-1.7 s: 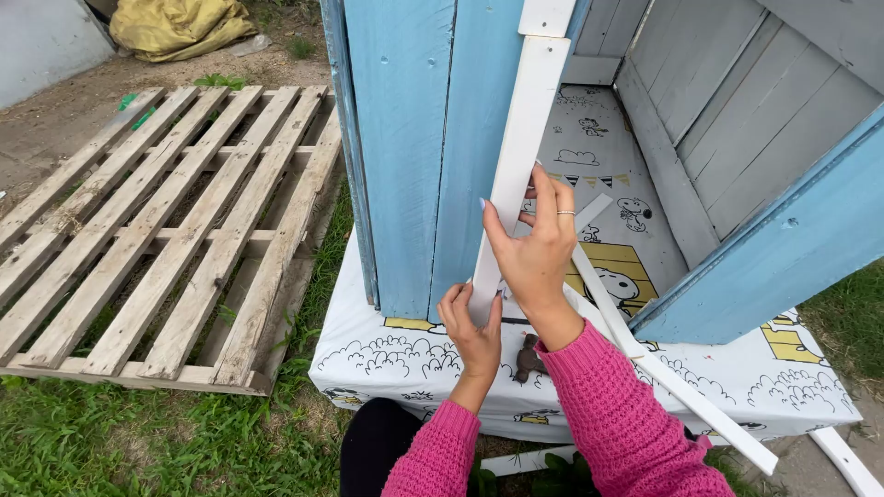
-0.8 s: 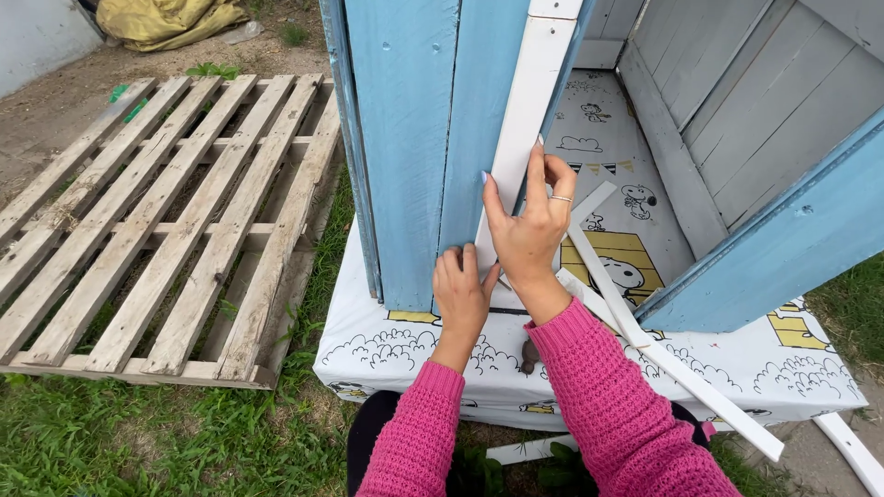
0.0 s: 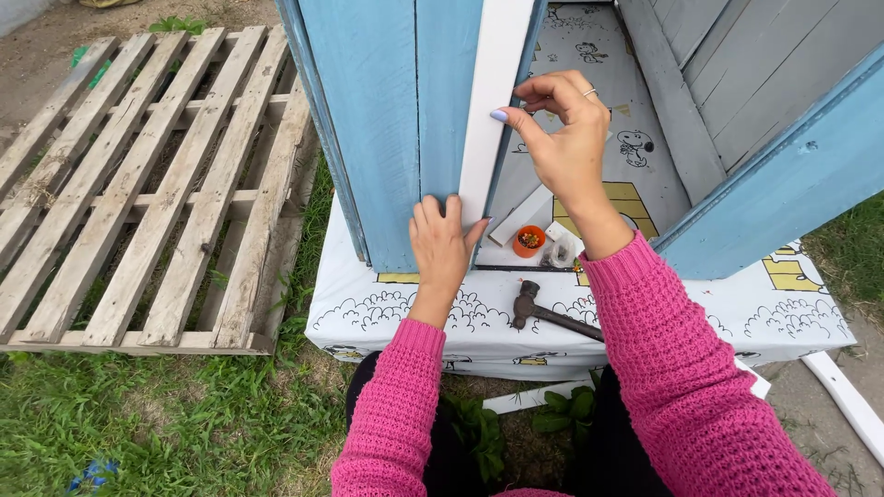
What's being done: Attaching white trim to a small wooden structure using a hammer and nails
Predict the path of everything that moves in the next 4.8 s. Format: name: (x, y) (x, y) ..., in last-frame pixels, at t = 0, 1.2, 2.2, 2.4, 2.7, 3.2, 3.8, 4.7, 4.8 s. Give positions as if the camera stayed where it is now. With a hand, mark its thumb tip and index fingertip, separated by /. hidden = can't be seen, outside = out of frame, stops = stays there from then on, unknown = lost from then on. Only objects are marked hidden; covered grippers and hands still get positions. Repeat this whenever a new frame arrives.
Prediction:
hammer: (547, 313) (547, 313) (547, 313) (547, 313) (547, 313) (547, 313) (547, 313) (558, 251) (612, 157)
left hand: (485, 220)/(455, 205) (487, 215)/(458, 207) (497, 176)/(468, 130) (495, 172)/(466, 133) stops
right hand: (501, 113)/(516, 95) (496, 71)/(545, 12) (465, 60)/outside (465, 62)/outside (465, 62)/outside (466, 61)/outside (518, 59)/outside (594, 278)/(598, 262) (625, 192)/(636, 182)

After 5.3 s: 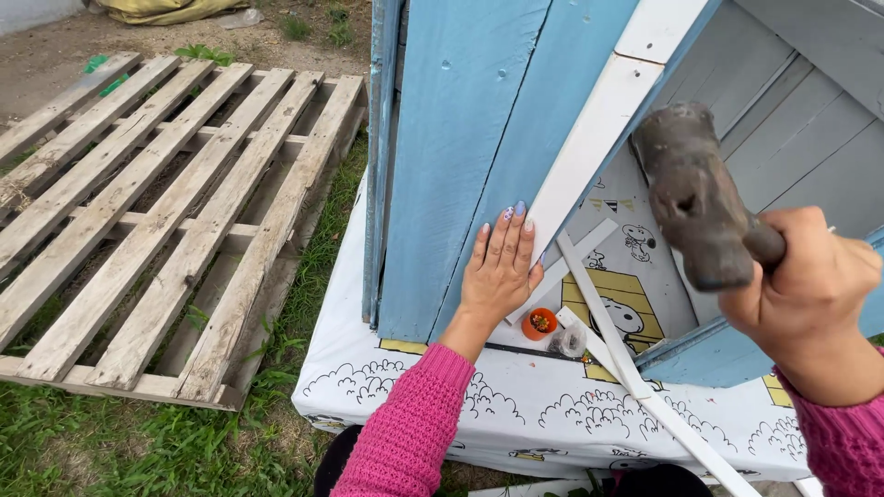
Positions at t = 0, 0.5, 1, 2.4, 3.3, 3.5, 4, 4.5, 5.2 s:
white trim strip with a nail: (573, 173) (572, 177) (571, 180) (543, 196) (537, 202) (539, 211) (566, 209) (564, 209) (574, 230)
hammer: (711, 214) (778, 249) (682, 164) (833, 136) (755, 350) (718, 384) (674, 404) (668, 407) (613, 415)
left hand: (540, 255)/(528, 219) (539, 254)/(529, 219) (540, 257)/(529, 221) (537, 261)/(526, 230) (539, 250)/(527, 219) (539, 250)/(528, 219) (566, 240)/(550, 207) (563, 244)/(549, 213) (570, 243)/(560, 216)
right hand: (729, 226)/(763, 225) (770, 230)/(794, 241) (720, 220)/(761, 210) (728, 191)/(775, 194) (736, 392)/(753, 406) (715, 432)/(726, 444) (682, 450)/(698, 469) (680, 453)/(698, 481) (639, 445)/(641, 430)

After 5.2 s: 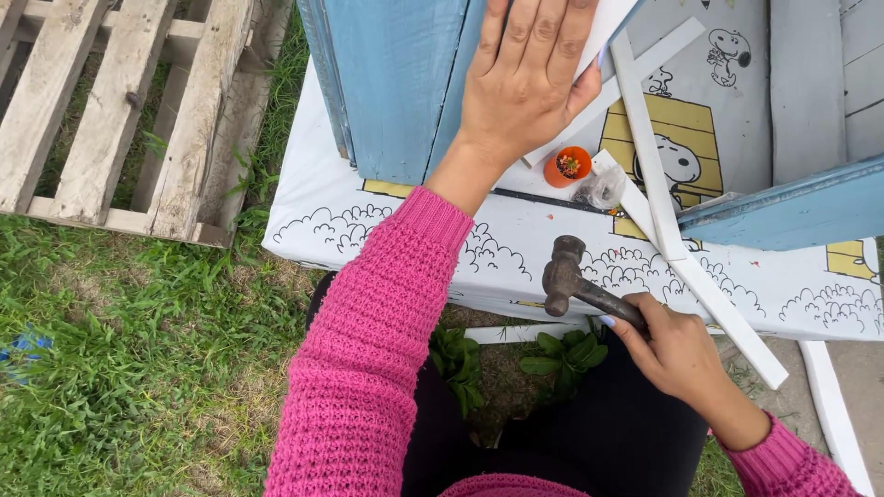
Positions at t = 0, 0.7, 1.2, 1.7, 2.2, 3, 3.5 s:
white trim strip with a nail: (608, 21) (607, 43) (604, 43) (608, 10) outside outside outside
hammer: (591, 293) (557, 293) (554, 280) (508, 236) (511, 220) (501, 261) (500, 253)
left hand: (597, 48)/outside (608, 56)/(605, 1) (606, 51)/outside (599, 46)/outside (596, 47)/outside (588, 43)/outside (592, 45)/outside
right hand: (616, 319)/(625, 303) (584, 312)/(603, 295) (568, 289)/(602, 280) (518, 245)/(547, 223) (519, 243)/(547, 223) (515, 258)/(547, 236) (518, 250)/(551, 228)

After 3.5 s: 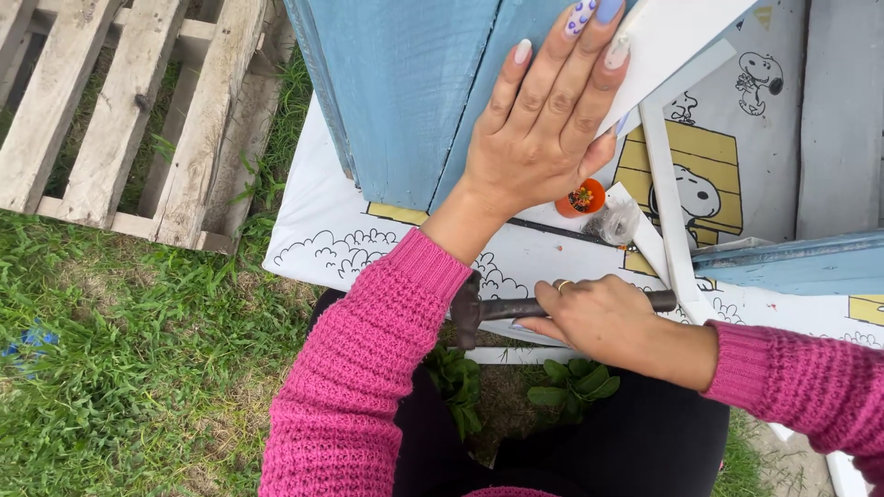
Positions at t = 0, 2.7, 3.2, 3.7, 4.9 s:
white trim strip with a nail: (660, 44) outside stops
hammer: (508, 309) hidden hidden outside (756, 431)
left hand: (616, 111)/(621, 51) (699, 319)/(858, 286) (650, 161)/(605, 107) (697, 364)/(813, 301) (506, 372)/(507, 354)

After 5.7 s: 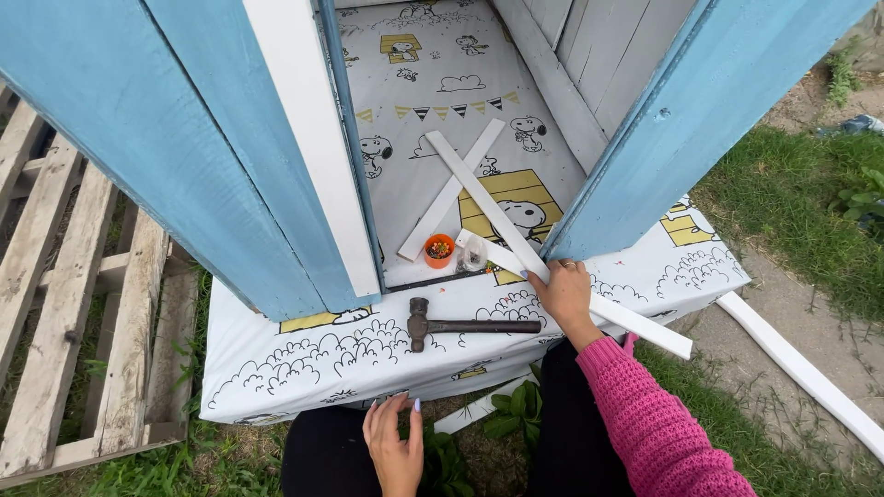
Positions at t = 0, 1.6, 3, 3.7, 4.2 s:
long narrow white trim strip: (486, 204) (510, 346) (287, 423) (264, 387) (375, 365)
flat white trim strip: (452, 189) (452, 189) (452, 189) (452, 189) (425, 161)
left hand: (417, 409)/(406, 397) (348, 287)/(365, 262) (253, 422)/(237, 435) (206, 371)/(198, 381) (341, 363)/(342, 359)
right hand: (529, 275)/(550, 269) (656, 417)/(655, 400) (581, 304)/(585, 283) (547, 256)/(547, 239) (432, 177)/(416, 169)

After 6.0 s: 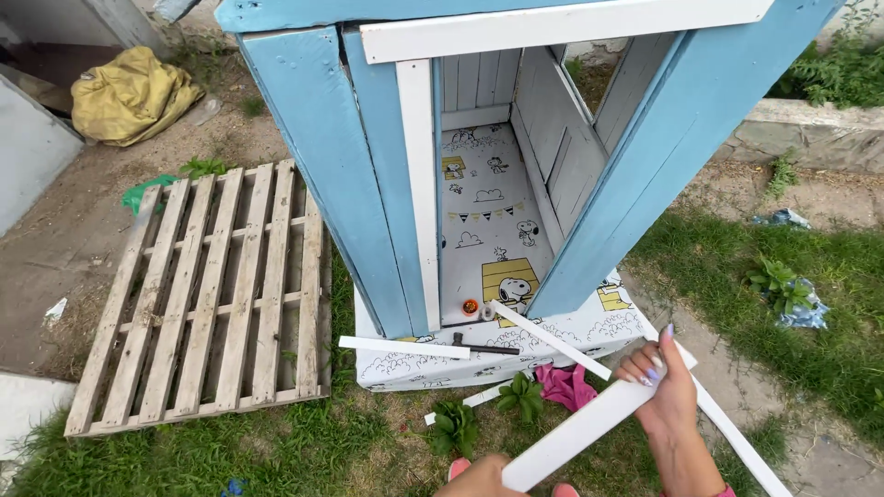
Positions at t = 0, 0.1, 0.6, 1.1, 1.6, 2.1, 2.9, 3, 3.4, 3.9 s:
flat white trim strip: (587, 428) (609, 439) (855, 415) outside outside outside outside outside outside outside
left hand: outside/(521, 470) outside/(514, 492) outside outside outside outside outside outside outside outside
right hand: (670, 328)/(663, 361) (728, 320)/(720, 353) outside (796, 376)/(802, 397) outside outside outside outside outside outside

